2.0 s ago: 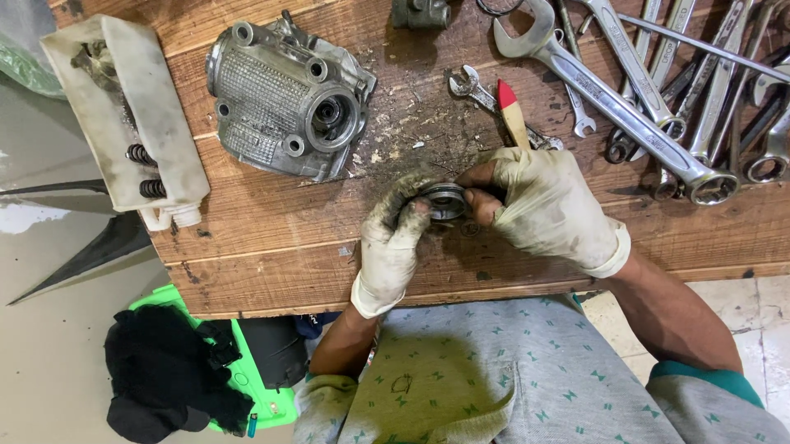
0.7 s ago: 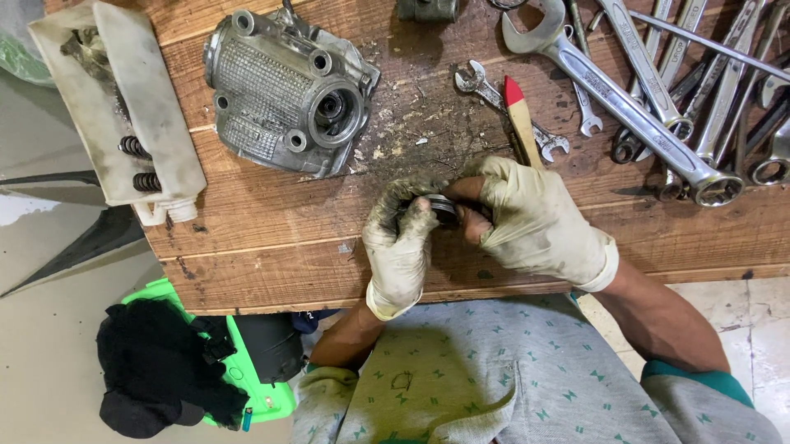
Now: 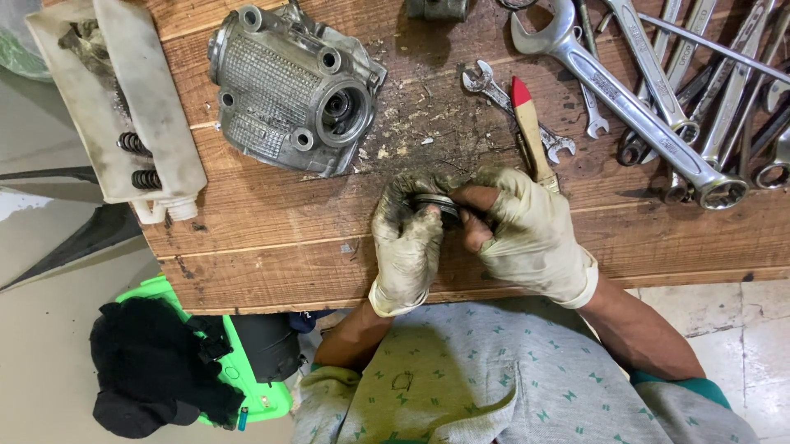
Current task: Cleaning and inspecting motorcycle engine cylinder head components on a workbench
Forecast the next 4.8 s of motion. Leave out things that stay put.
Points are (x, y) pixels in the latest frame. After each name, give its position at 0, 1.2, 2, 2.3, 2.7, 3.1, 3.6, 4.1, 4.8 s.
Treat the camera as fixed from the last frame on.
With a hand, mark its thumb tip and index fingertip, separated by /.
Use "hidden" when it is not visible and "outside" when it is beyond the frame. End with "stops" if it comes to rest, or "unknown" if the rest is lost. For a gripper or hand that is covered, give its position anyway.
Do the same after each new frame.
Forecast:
round metal valve cap: (437, 207) (387, 215) (355, 124) (350, 120) (353, 121) (353, 120) (355, 122) (365, 122) (362, 123)
left hand: (439, 205)/(421, 183) (389, 215)/(327, 85) outside outside outside outside outside outside outside
right hand: (472, 207)/(458, 192) (395, 244)/(366, 161) (361, 156)/(346, 78) (360, 147)/(340, 72) (364, 148)/(339, 73) (359, 153)/(347, 72) (366, 149)/(339, 72) (387, 166)/(353, 77) (387, 157)/(344, 84)

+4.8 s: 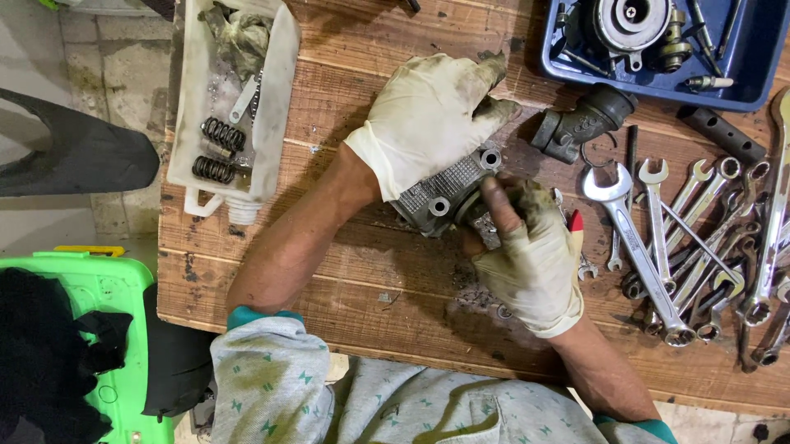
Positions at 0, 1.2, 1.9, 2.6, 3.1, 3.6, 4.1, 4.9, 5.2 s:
left hand: (505, 112)/(500, 67) (507, 108)/(493, 84) (503, 110)/(498, 70) (504, 107)/(498, 71) (502, 110)/(499, 66) (505, 108)/(500, 65) (501, 113)/(497, 68) stops
right hand: (470, 235)/(487, 178) (475, 221)/(489, 181) (464, 224)/(495, 176) (453, 228)/(507, 171) (454, 226)/(509, 164) (468, 222)/(483, 178) (461, 221)/(499, 174) (463, 223)/(488, 176) (450, 222)/(501, 169)

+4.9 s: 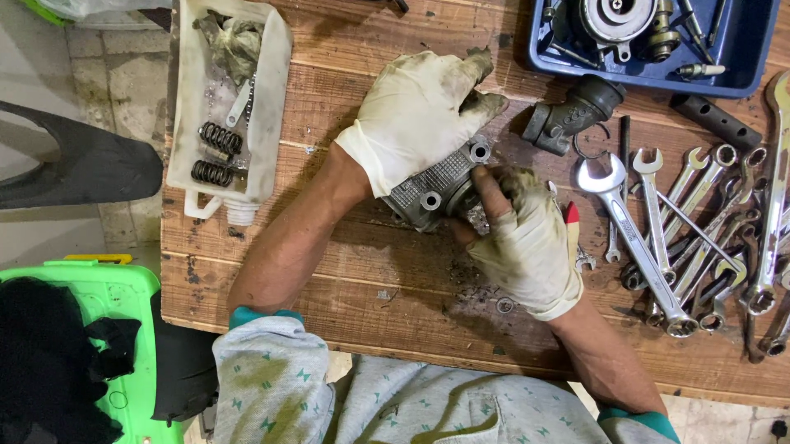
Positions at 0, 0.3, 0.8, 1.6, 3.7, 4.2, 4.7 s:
large chrome combination wrench: (641, 249) (641, 249) (641, 249) (627, 228) (524, 171) (617, 139) (668, 161)
left hand: (496, 100)/(484, 72) (494, 105)/(484, 69) (494, 105)/(490, 65) (494, 104)/(487, 65) (487, 102)/(485, 105) (499, 112)/(490, 71) (497, 109)/(493, 62)
right hand: (458, 218)/(479, 169) (445, 217)/(492, 163) (448, 222)/(488, 165) (629, 242)/(647, 231) outside/(667, 46) (595, 145)/(581, 141) (691, 111)/(672, 130)

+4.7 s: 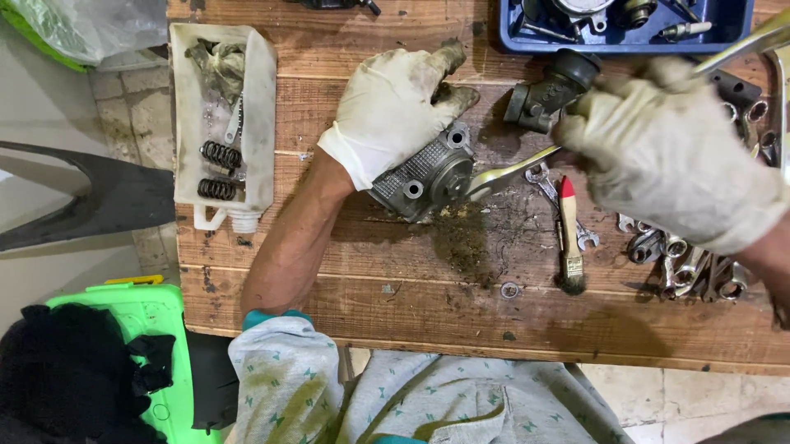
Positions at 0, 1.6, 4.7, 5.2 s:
large chrome combination wrench: (623, 120) (594, 106) hidden (676, 249)
left hand: (466, 93)/(459, 48) (470, 90)/(445, 81) (479, 92)/(453, 64) (465, 90)/(457, 49)
right hand: (649, 67)/(632, 89) (613, 70)/(577, 101) unknown

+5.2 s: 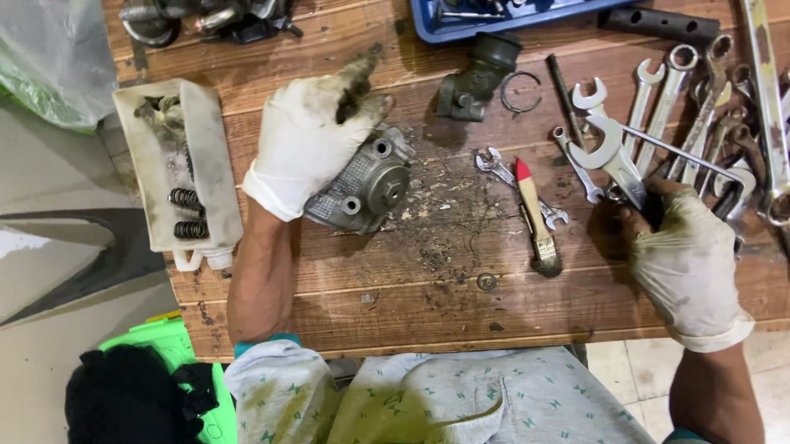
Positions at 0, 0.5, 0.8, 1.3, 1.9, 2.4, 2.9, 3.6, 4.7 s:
aluminium cylinder head: (353, 180) (353, 180) (353, 180) (353, 180) (353, 180) (353, 180) (353, 180) (329, 172) (334, 172)
large chrome combination wrench: (654, 216) (696, 212) (708, 194) (702, 180) (672, 195) stops
left hand: (382, 101)/(371, 60) (380, 97)/(367, 61) (380, 94)/(368, 65) (377, 97)/(369, 67) (376, 100)/(366, 75) (374, 91)/(369, 81) (373, 88)/(366, 49) (234, 136)/(261, 95) (254, 147)/(291, 105)
right hand: (630, 213)/(647, 182) (675, 205)/(697, 168) (689, 191)/(717, 150) (681, 188)/(708, 143) (524, 112)/(524, 104) (641, 16)/outside outside (367, 236)/(387, 133) (365, 233)/(404, 147)

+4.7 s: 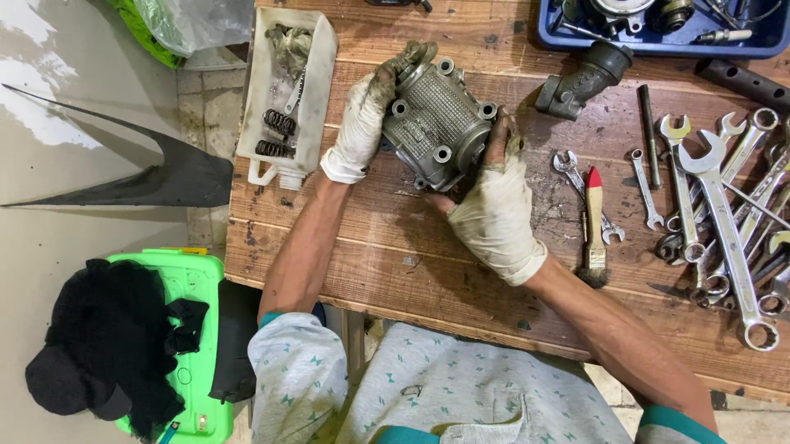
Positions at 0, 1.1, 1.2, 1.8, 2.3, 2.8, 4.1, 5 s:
aluminium cylinder head: (437, 125) (468, 108) (469, 106) (473, 106) (482, 158) (485, 183) (492, 181) (513, 182)
round metal valve cap: (474, 150) (531, 94) (531, 93) (534, 90) hidden hidden hidden hidden
left hand: (388, 73)/(419, 56) (407, 30)/(413, 51) (408, 31)/(439, 31) (407, 61)/(434, 53) (398, 88)/(441, 88) (437, 94)/(461, 102) (509, 23)/(521, 47) (510, 235)/(460, 173)
right hand: (431, 199)/(508, 120) (486, 141)/(550, 43) (486, 140)/(554, 47) (498, 130)/(555, 34) (531, 167)/(554, 97) (518, 191)/(539, 162) (521, 221)/(512, 226) (541, 221)/(521, 238)

